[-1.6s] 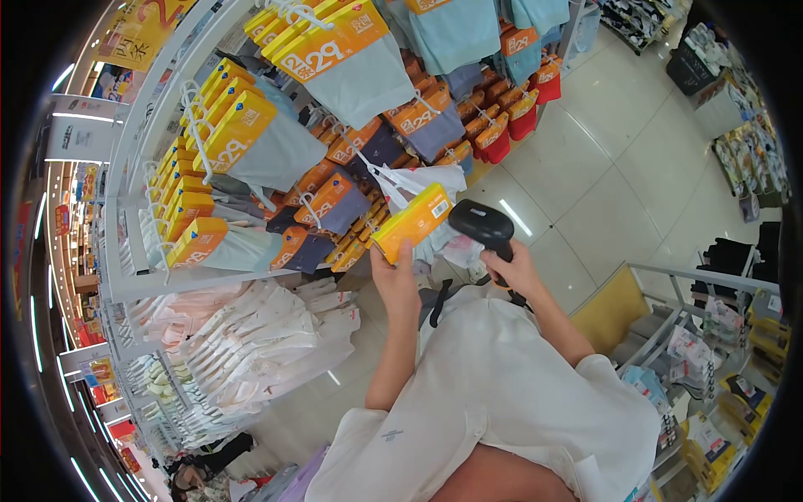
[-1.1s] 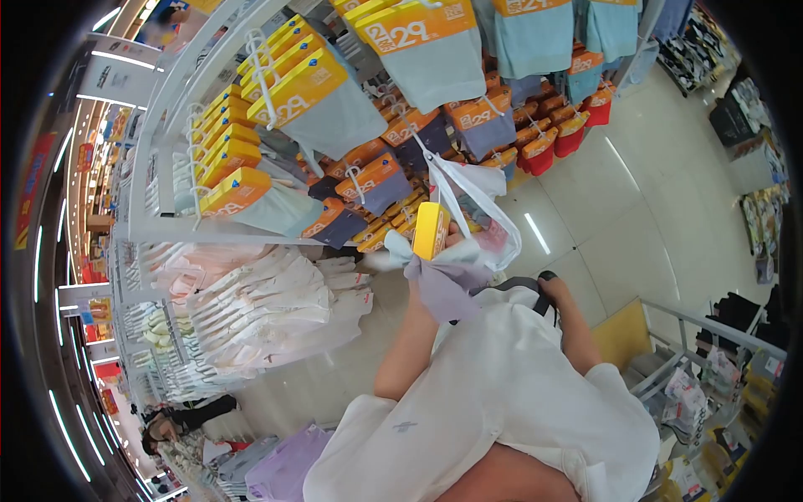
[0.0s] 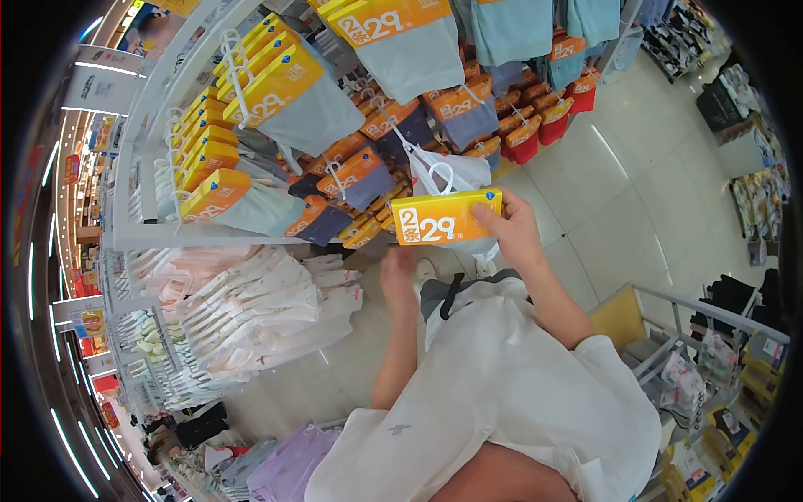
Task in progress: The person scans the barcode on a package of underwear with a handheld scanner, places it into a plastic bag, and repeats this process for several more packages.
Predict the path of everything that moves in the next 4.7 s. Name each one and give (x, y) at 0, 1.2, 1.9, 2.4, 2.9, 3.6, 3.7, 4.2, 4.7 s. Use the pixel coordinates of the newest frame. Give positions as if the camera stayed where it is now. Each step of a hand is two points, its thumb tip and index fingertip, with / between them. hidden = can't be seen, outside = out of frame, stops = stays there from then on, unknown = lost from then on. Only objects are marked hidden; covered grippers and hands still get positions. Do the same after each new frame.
pale blue and lilac underwear pack: (449, 228) (510, 232) (452, 227) hidden hidden hidden hidden hidden hidden
pale blue and lilac underwear pack: (301, 103) (301, 103) (301, 103) (301, 103) (301, 103) (309, 113) (320, 124) (363, 235) (361, 244)
white plastic bag: (449, 178) (442, 192) (442, 190) (420, 205) (409, 215) (337, 209) stops
left hand: (402, 254)/(405, 243) (462, 242)/(447, 246) (455, 247)/(457, 255) (450, 250)/(454, 255) (451, 251)/(448, 253) (376, 257)/(383, 257) (376, 259)/(383, 259) (290, 264)/(306, 238) (310, 253)/(319, 240)
right hand: (475, 207)/(474, 198) (507, 232)/(512, 221) (455, 235)/(467, 228) (451, 232)/(454, 218) (403, 184)/(405, 167) (295, 99)/(302, 83) (305, 104)/(312, 85) (353, 212)/(360, 188) (357, 259)/(370, 249)

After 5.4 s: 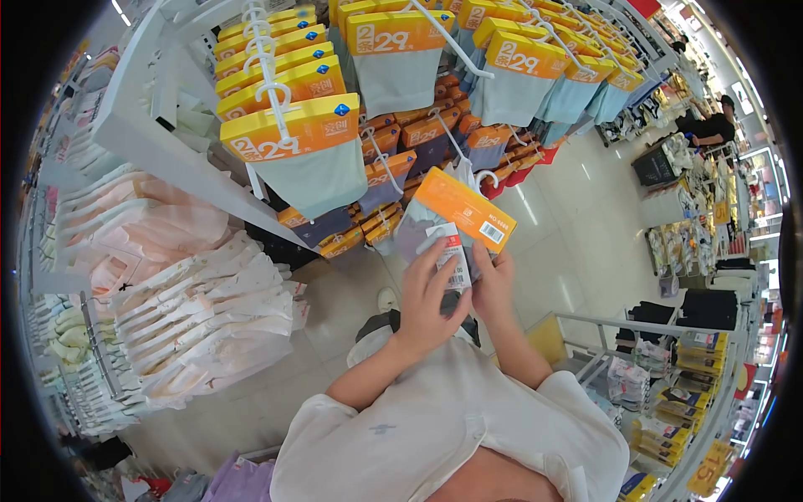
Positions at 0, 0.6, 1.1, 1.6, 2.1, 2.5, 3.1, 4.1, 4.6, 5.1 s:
black handheld barcode scanner: hidden hidden hidden hidden (522, 301) (470, 300) (502, 277) hidden hidden hidden
pale blue and lilac underwear pack: (452, 228) (436, 254) (432, 252) (425, 247) (409, 246) (405, 254) (405, 258) (436, 286) (449, 291) (464, 279)
left hand: (459, 289)/(449, 254) (415, 245)/(418, 237) (407, 243)/(410, 236) (399, 240)/(403, 233) (384, 241)/(386, 233) (384, 249)/(386, 241) (385, 252)/(387, 245) (424, 280)/(423, 274) (445, 282)/(441, 270) (452, 274)/(448, 266)
right hand: (473, 248)/(472, 231) (466, 259)/(460, 249) (485, 269)/(475, 283) (468, 340)/(474, 346) (517, 304)/(516, 303) (473, 324)/(473, 308) (493, 301)/(501, 291) (485, 273)/(469, 269) (469, 298)/(464, 284) (487, 283)/(484, 269)

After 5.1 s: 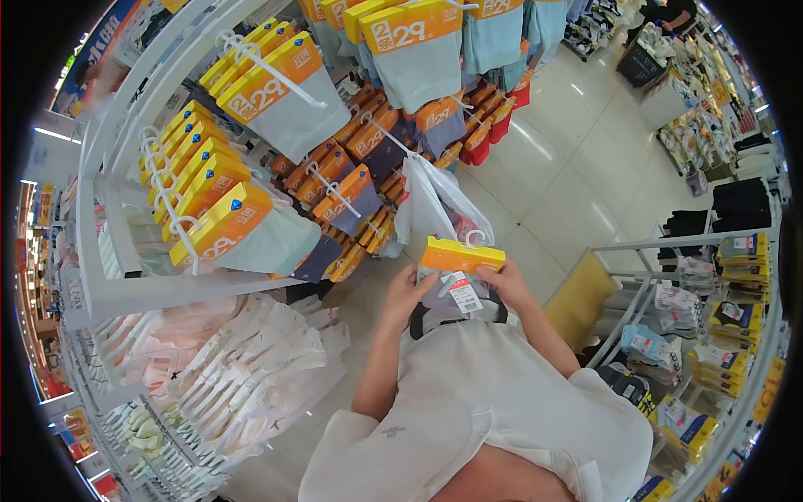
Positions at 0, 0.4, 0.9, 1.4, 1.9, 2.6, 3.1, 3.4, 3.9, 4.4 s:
pale blue and lilac underwear pack: (459, 269) (478, 243) (504, 227) (495, 219) (435, 210) hidden hidden hidden hidden hidden
pale blue and lilac underwear pack: (287, 100) (287, 100) (287, 100) (287, 100) (287, 100) (287, 100) (293, 109) (374, 123) (436, 242) (439, 250)
left hand: (436, 275)/(433, 266) (447, 264)/(431, 250) (463, 230)/(437, 232) (439, 244)/(433, 249) (437, 250)/(433, 254) (414, 261)/(406, 262) (381, 293)/(382, 293) (393, 287)/(394, 284) (440, 261)/(416, 241) (436, 254)/(428, 245)
right hand: (477, 270)/(473, 254) (496, 247)/(492, 234) (520, 238)/(517, 219) (509, 228)/(503, 209) (439, 215)/(442, 201) (349, 120)/(362, 79) (301, 79)/(303, 69) (404, 74)/(395, 63) (470, 206)/(459, 193) (479, 258)/(472, 240)

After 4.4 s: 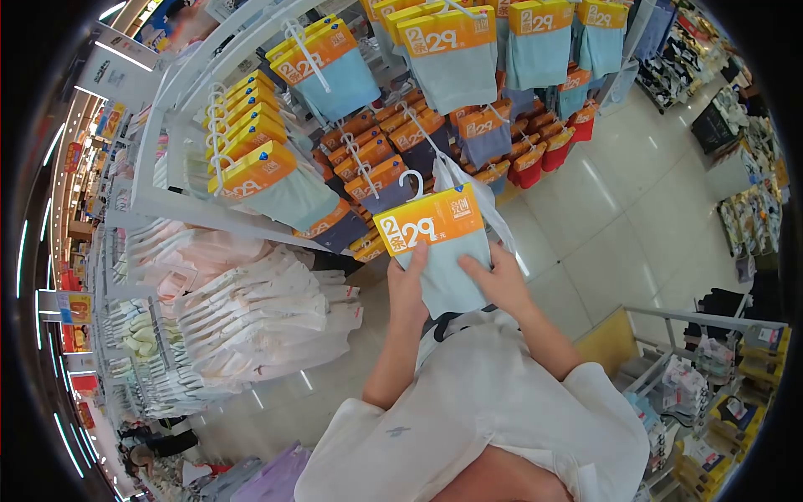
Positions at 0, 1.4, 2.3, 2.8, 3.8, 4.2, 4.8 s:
black handheld barcode scanner: hidden hidden (552, 273) (490, 283) hidden hidden hidden
pale blue and lilac underwear pack: (439, 246) (467, 270) (427, 239) (427, 238) (466, 274) (498, 283) (491, 231)
white plastic bag: (474, 195) (474, 195) (474, 195) (474, 195) (474, 195) (474, 195) (457, 209)
left hand: (422, 242)/(422, 234) (445, 268)/(446, 257) (407, 248)/(414, 235) (412, 247)/(417, 233) (453, 270)/(454, 268) (489, 276)/(483, 270) (478, 255)/(469, 265)
right hand: (464, 258)/(466, 242) (493, 263)/(492, 257) (546, 282)/(546, 285) (495, 311)/(493, 294) (532, 294)/(540, 300) (519, 276)/(510, 268) (503, 238)/(504, 230)

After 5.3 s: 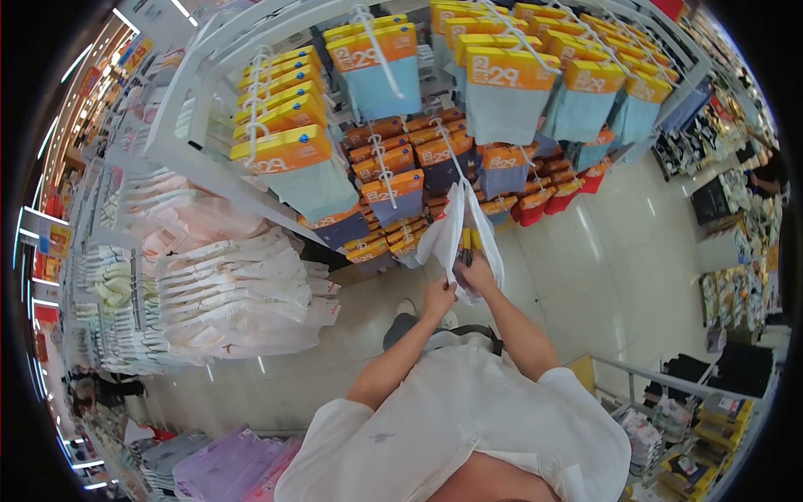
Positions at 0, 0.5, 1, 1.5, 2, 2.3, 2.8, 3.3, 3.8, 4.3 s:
light blue underwear pack: (379, 70) (379, 70) (381, 71) (444, 114) (474, 240) (478, 257) (450, 257) (450, 245) (473, 264) (452, 260)
white plastic bag: (460, 238) (503, 230) stops
left hand: (456, 283)/(453, 288) (439, 278)/(440, 281) (387, 273)/(393, 277) (392, 264)/(396, 269) (441, 235)/(441, 219) (462, 259)/(463, 250) (420, 245)/(425, 239) (462, 274)/(434, 243) (451, 268)/(426, 240) (426, 248)/(432, 241)
right hand: (459, 261)/(471, 246) (445, 179)/(458, 162) (374, 51)/(406, 37) (460, 82)/(473, 74) (502, 204)/(502, 193) (508, 228)/(509, 224) (484, 260)/(488, 258) (452, 291)/(476, 239) (514, 242)/(501, 239) (490, 265)/(483, 275)

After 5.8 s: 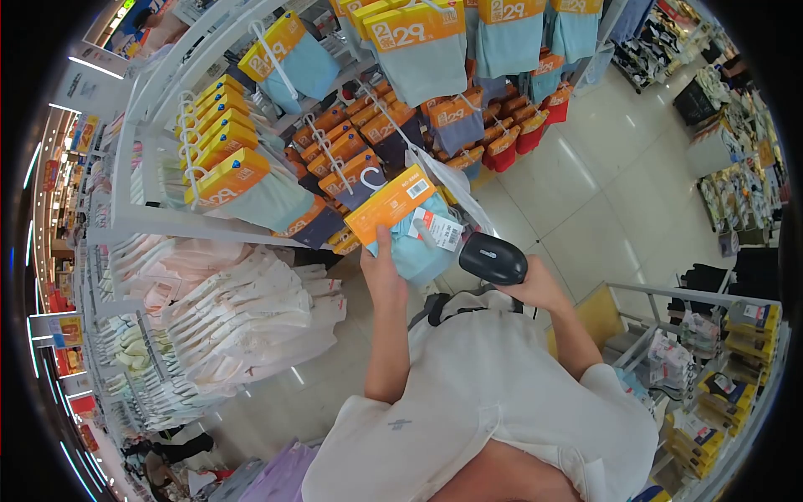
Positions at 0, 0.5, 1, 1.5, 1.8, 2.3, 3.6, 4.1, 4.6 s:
black handheld barcode scanner: (493, 259) (544, 245) hidden hidden hidden hidden hidden hidden hidden
light blue underwear pack: (404, 225) (415, 231) (477, 258) (501, 252) (481, 216) (446, 199) hidden hidden hidden
light blue underwear pack: (290, 60) (290, 60) (290, 60) (290, 60) (290, 60) (290, 60) (297, 62) (348, 106) (371, 258)
white plastic bag: (454, 191) (454, 191) (454, 191) (454, 191) (431, 187) (416, 192) (405, 209) stops
left hand: (379, 227)/(382, 220) (389, 231)/(394, 226) (459, 249)/(461, 246) (470, 232)/(461, 228) (441, 229)/(429, 228) (440, 231)/(434, 233) (358, 248)/(363, 250) (361, 251)/(367, 253) (321, 253)/(338, 224)
right hand: (499, 283)/(502, 272) (535, 254)/(541, 259) (530, 268)/(529, 276) (520, 246)/(512, 235) (493, 222)/(493, 206) (430, 211)/(432, 204) (292, 17)/(284, 26) (351, 40)/(344, 46) (359, 192)/(344, 203)

